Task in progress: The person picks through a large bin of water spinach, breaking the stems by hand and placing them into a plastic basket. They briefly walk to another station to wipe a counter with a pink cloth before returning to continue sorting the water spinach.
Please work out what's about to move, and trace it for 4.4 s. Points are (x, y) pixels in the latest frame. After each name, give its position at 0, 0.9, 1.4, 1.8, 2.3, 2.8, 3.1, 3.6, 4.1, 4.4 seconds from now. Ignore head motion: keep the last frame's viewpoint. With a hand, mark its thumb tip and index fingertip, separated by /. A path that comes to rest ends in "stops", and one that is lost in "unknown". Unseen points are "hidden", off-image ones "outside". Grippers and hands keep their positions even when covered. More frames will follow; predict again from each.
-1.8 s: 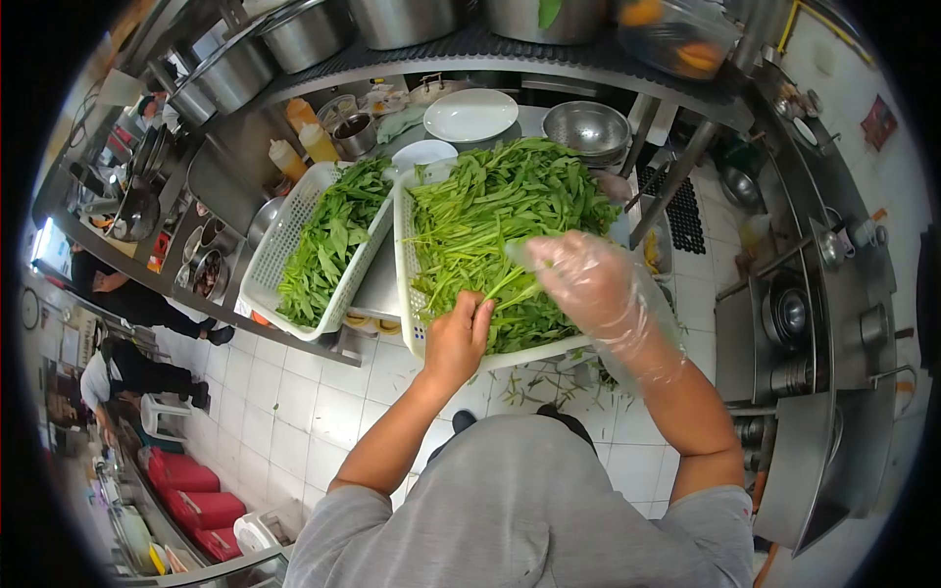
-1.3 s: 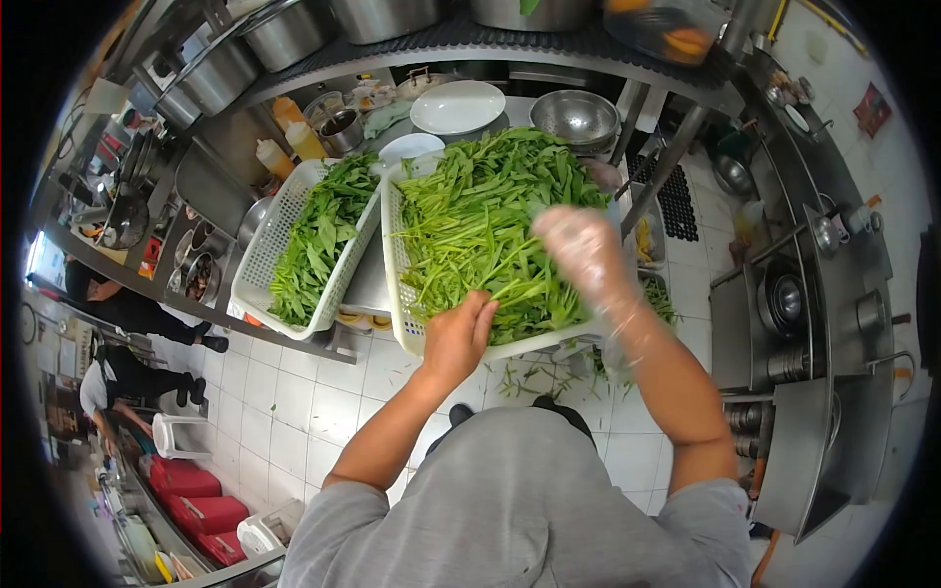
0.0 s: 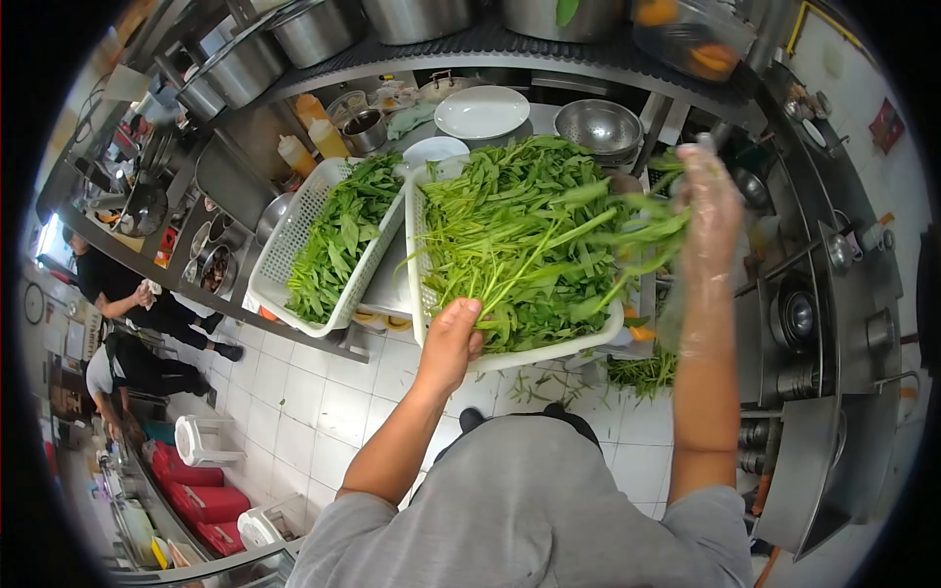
bunch of water spinach leaves: (651, 228) (664, 270) (810, 331) (797, 320) (803, 323) (813, 349) (807, 344) (809, 340) (815, 338) (854, 362)
handful of water spinach stalks: (515, 275) (550, 312) (702, 296) hidden hidden hidden hidden hidden hidden hidden
single thin water spinach stem: hidden hidden hidden hidden hidden hidden hidden hidden (766, 350) (738, 338)
left hand: (474, 295)/(478, 316) (524, 336)/(522, 340) (662, 303)/(663, 276) (638, 289)/(639, 267) (733, 363)/(729, 364) (739, 350)/(747, 356) (752, 396)/(750, 385) (733, 382)/(742, 356) (753, 364)/(753, 365) (720, 355)/(723, 368)
right hand: (695, 152)/(683, 147) (702, 205)/(694, 204) (864, 338)/(866, 304) (855, 297)/(853, 286) (857, 310)/(859, 294) (865, 339)/(867, 323) (856, 337)/(859, 324) (856, 334)/(858, 323) (866, 326)/(858, 333) (903, 373)/(896, 370)

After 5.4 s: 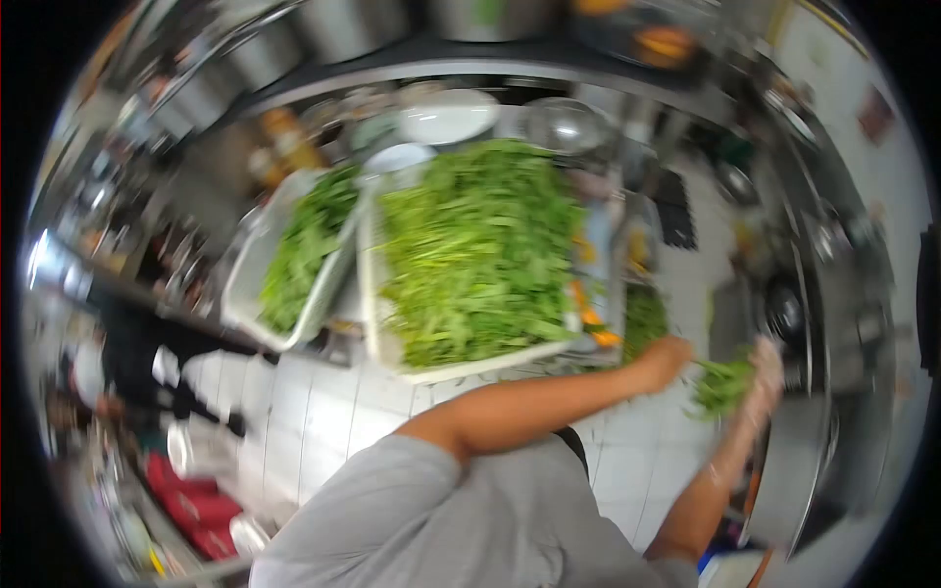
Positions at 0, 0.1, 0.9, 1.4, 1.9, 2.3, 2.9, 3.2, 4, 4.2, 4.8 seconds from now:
bunch of water spinach leaves: (723, 385) (733, 390) (654, 392) (626, 403) (613, 390) (602, 379) (582, 361) (559, 380) (494, 360) (491, 347) (538, 347)
single thin water spinach stem: (700, 362) (696, 311) hidden hidden hidden hidden hidden hidden hidden hidden hidden
bundle of long water spinach stalks: hidden hidden (451, 190) (396, 218) (445, 230) (433, 275) (416, 305) (420, 306) (429, 297) (429, 296) (435, 289)
left hand: (682, 361)/(684, 353) (686, 336)/(682, 323) (405, 210)/(401, 193) (322, 225)/(337, 225) (403, 288)/(410, 280) (416, 304)/(423, 296) (404, 296)/(405, 302) (402, 299)/(411, 302) (423, 308)/(439, 309) (419, 306)/(431, 311) (430, 306)/(436, 317)
right hand: (760, 353)/(762, 334) (770, 360)/(773, 343) (707, 339)/(696, 336) (666, 349)/(653, 347) (496, 289)/(488, 282) (460, 246)/(465, 243) (576, 261)/(576, 273) (509, 318)/(517, 317) (440, 292)/(446, 282) (456, 266)/(463, 259) (442, 309)/(445, 307)

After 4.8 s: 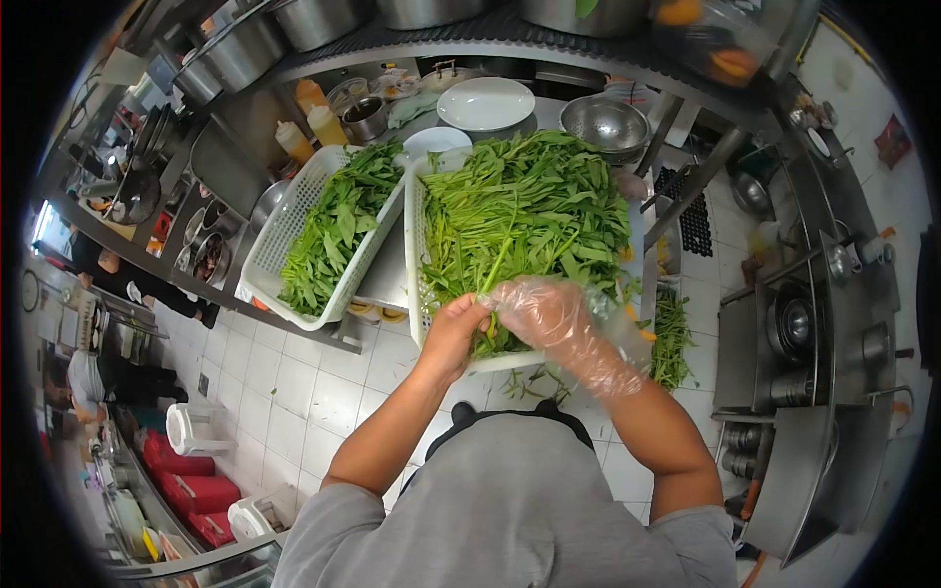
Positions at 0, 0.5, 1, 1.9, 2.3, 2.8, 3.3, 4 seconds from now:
bunch of water spinach leaves: (603, 341) (641, 342) (606, 342) (576, 274) (632, 281) (652, 228) (764, 174) hidden
bundle of long water spinach stalks: (496, 276) (513, 280) (455, 246) (459, 298) (507, 340) (585, 340) (594, 339) (618, 347)
left hand: (487, 294)/(493, 305) (505, 293)/(510, 290) (415, 288)/(427, 284) (433, 331)/(442, 330) (474, 370)/(483, 369) (569, 356)/(578, 365) (572, 340)/(580, 367) (613, 355)/(608, 370)
right hand: (504, 298)/(506, 296) (655, 252)/(648, 255) (586, 259)/(589, 259) (597, 177)/(585, 187) (616, 191)/(607, 202) (653, 136)/(630, 137) (869, 113)/(853, 112) (670, 354)/(669, 338)

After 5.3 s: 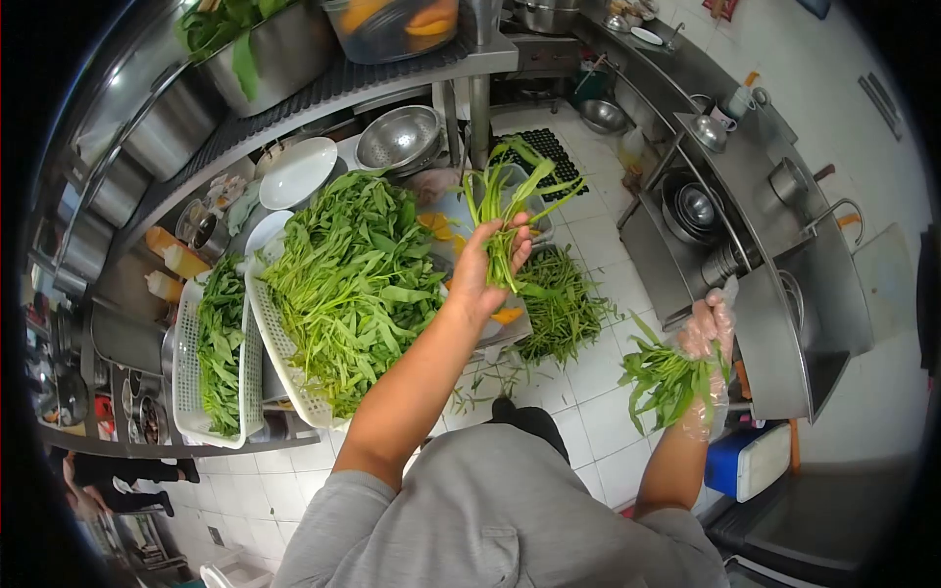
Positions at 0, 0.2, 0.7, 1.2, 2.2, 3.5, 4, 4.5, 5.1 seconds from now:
bundle of long water spinach stalks: (500, 213) (522, 222) (480, 228) (508, 235) (523, 255) (548, 273) (564, 278) hidden hidden
bunch of water spinach leaves: (669, 378) (626, 377) (589, 321) (565, 372) (601, 340) (584, 332) (599, 329) (624, 358) (531, 361)
left hand: (496, 217)/(511, 215) (513, 232)/(532, 231) (481, 243)/(492, 241) (512, 244)/(530, 250) (522, 275)/(526, 280) (547, 300)/(545, 305) (570, 306)/(564, 301) (539, 314)/(534, 298) (330, 299)/(322, 286)
right hand: (723, 297)/(711, 295) (630, 283)/(610, 288) (586, 238)/(576, 256) (545, 304)/(531, 320) (621, 276)/(610, 275) (582, 293)/(580, 284) (612, 273)/(610, 273) (658, 291)/(648, 293) (550, 281)/(543, 289)

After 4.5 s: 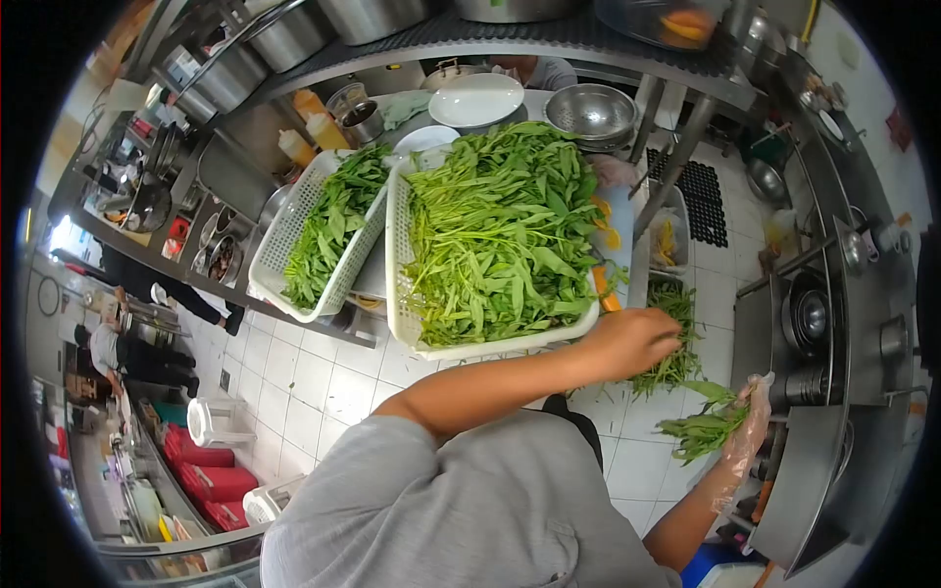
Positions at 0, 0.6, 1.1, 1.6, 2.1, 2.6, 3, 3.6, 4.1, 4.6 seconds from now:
bunch of water spinach leaves: (706, 423) (644, 384) (619, 377) (662, 264) (770, 368) (743, 414) (715, 393) (641, 398) (596, 386) (618, 257)
leafy water spinach sprig: hidden (506, 222) (543, 168) (557, 277) hidden hidden hidden hidden hidden hidden
water spinach sprigs with a yellow leaf: hidden hidden hidden hidden hidden (455, 172) (424, 125) (478, 224) (505, 243) (503, 287)
left hand: (671, 345)/(672, 327) (478, 230)/(475, 215) (502, 206)/(506, 212) (548, 274)/(548, 270) (715, 292)/(713, 277) (456, 187)/(449, 180) (396, 145)/(391, 132) (462, 243)/(463, 232) (488, 264)/(482, 248) (504, 296)/(500, 293)
right hand: (765, 379)/(755, 376) (700, 322)/(688, 325) (635, 308)/(638, 295) (567, 278)/(572, 277) (840, 332)/(832, 320) (809, 384)/(803, 372) (781, 330)/(771, 334) (696, 305)/(681, 315) (574, 307)/(575, 296) (528, 285)/(523, 280)

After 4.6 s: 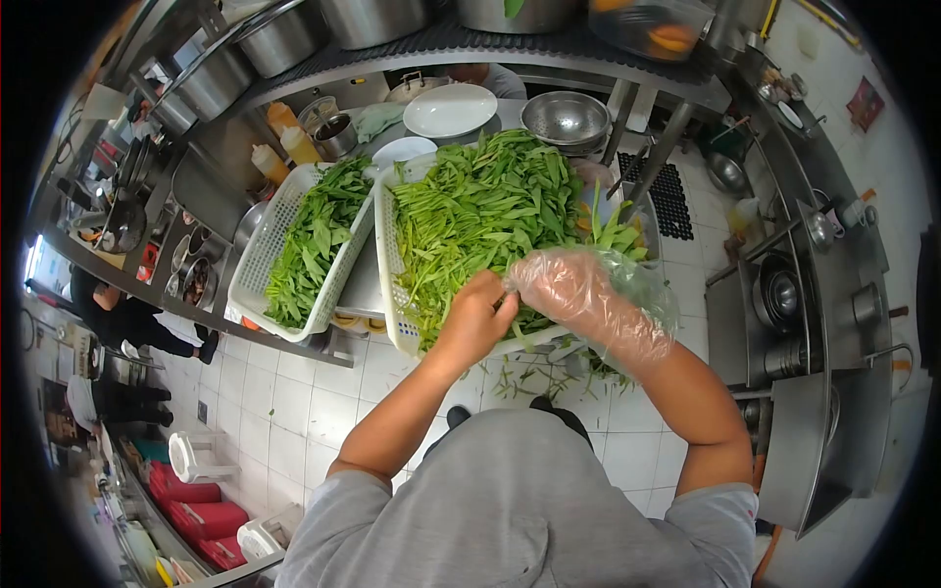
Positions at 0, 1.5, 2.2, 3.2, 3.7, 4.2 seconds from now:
bunch of water spinach leaves: (617, 250) (594, 260) (670, 253) (718, 352) (710, 307) (702, 343)
water spinach sprigs with a yellow leaf: (510, 287) (532, 280) (541, 283) (560, 248) (614, 251) (620, 239)
left hand: (512, 295)/(507, 293) (508, 276)/(504, 280) (523, 291)/(513, 282) (542, 245)/(556, 243) (600, 249)/(614, 248) (618, 236)/(631, 235)
right hand: (535, 282)/(531, 278) (604, 194)/(598, 200) (581, 270)/(586, 259) (764, 295)/(755, 292) (645, 294)/(645, 277) (715, 297)/(720, 289)

